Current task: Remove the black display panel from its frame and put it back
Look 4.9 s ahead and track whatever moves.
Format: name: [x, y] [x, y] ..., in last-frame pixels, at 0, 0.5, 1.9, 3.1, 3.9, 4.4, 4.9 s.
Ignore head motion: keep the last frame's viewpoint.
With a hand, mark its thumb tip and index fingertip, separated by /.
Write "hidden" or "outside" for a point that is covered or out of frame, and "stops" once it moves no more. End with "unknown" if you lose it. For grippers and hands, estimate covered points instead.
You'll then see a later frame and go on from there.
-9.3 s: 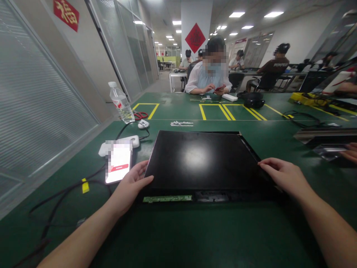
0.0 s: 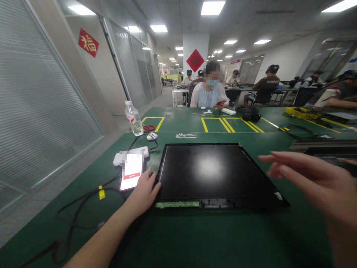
left hand: [158, 182]/[157, 175] [158, 179]/[161, 174] [162, 188]/[161, 173] [158, 179]/[160, 171] [155, 179]/[158, 178] [159, 175]/[158, 174] [156, 173]/[154, 168]
right hand: [274, 169]/[263, 156] [255, 178]/[254, 167] [250, 174]/[252, 163] [252, 176]/[252, 167] [258, 171]/[256, 171] [259, 171]/[255, 170] [260, 175]/[257, 175]

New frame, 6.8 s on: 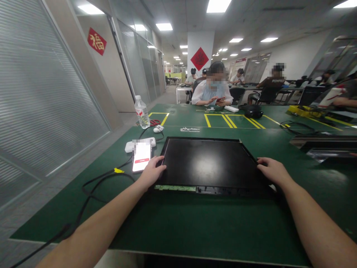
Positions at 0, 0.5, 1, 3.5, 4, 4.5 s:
black display panel: [209, 160] [209, 161] [207, 158] [222, 156] [254, 153] [284, 149]
left hand: [164, 165]/[166, 158] [166, 166]/[165, 158] [165, 159]/[163, 154] [167, 157]/[168, 154] [176, 173]/[177, 161] [176, 178]/[178, 172]

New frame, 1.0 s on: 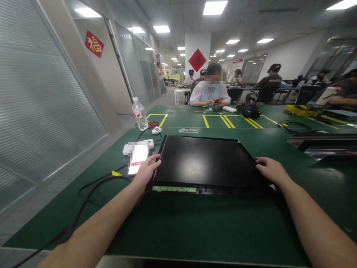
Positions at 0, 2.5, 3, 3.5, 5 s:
black display panel: [205, 159] [219, 157] [251, 153] [281, 149] hidden
left hand: [163, 161]/[161, 156] [164, 159]/[165, 155] [174, 175]/[175, 163] [175, 180]/[177, 174] [174, 179]/[177, 172]

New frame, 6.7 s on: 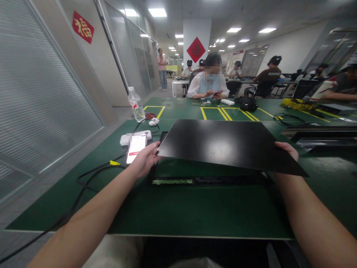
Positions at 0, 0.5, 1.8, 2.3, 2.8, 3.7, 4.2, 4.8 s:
black display panel: [223, 142] [203, 146] [199, 147] [201, 149] stops
left hand: [159, 145]/[161, 143] [153, 147]/[158, 140] [159, 151]/[157, 143] [163, 154]/[161, 147] [164, 155]/[162, 149] stops
right hand: [272, 145]/[273, 141] [252, 147]/[248, 144] [254, 145]/[253, 145] [254, 145]/[254, 146] [251, 145]/[251, 148] [248, 149]/[248, 151] stops

